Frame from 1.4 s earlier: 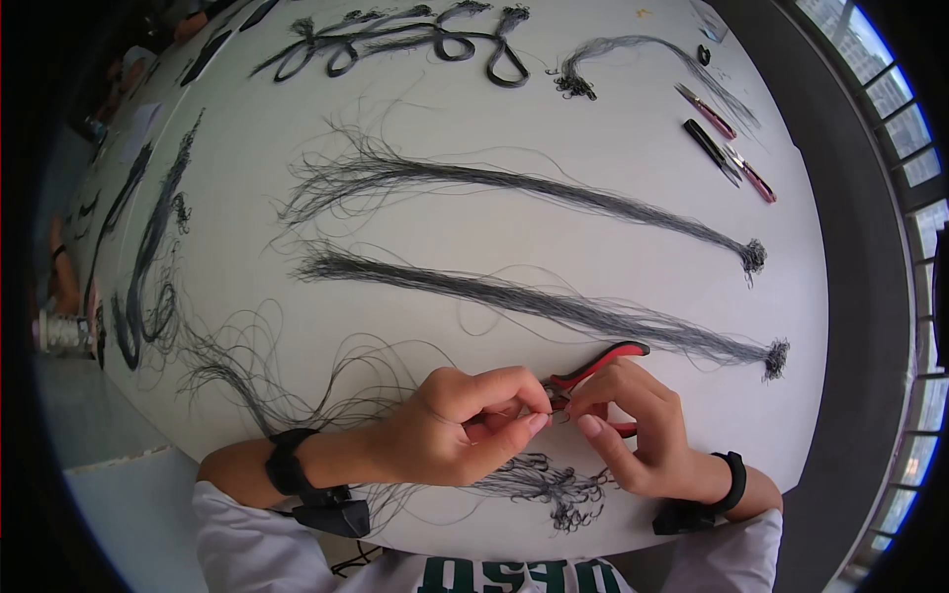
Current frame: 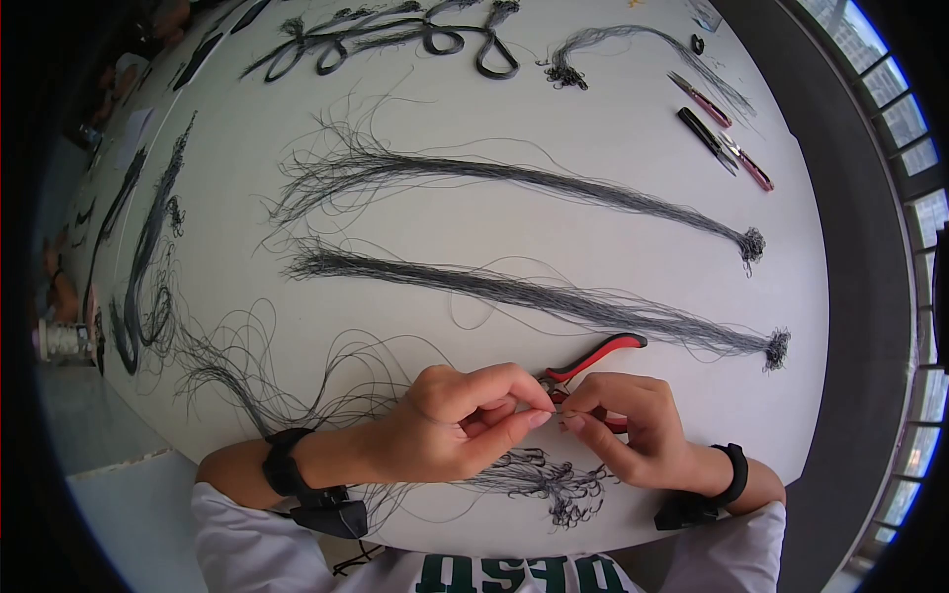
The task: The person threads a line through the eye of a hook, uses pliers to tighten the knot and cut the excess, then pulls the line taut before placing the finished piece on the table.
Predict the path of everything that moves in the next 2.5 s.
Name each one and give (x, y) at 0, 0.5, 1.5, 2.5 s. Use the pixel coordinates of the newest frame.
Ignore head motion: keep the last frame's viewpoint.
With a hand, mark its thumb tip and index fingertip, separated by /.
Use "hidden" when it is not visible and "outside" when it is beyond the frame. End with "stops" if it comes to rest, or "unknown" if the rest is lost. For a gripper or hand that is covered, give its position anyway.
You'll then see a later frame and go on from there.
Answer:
fishing hook with thin dark line: (558, 414) (554, 420) (548, 392) (620, 324)
left hand: (532, 419)/(541, 411) (529, 430)/(542, 421) (524, 395)/(523, 392) (393, 277)/(386, 305)
right hand: (570, 420)/(566, 415) (574, 423)/(563, 420) (597, 387)/(592, 416) (780, 347)/(773, 362)

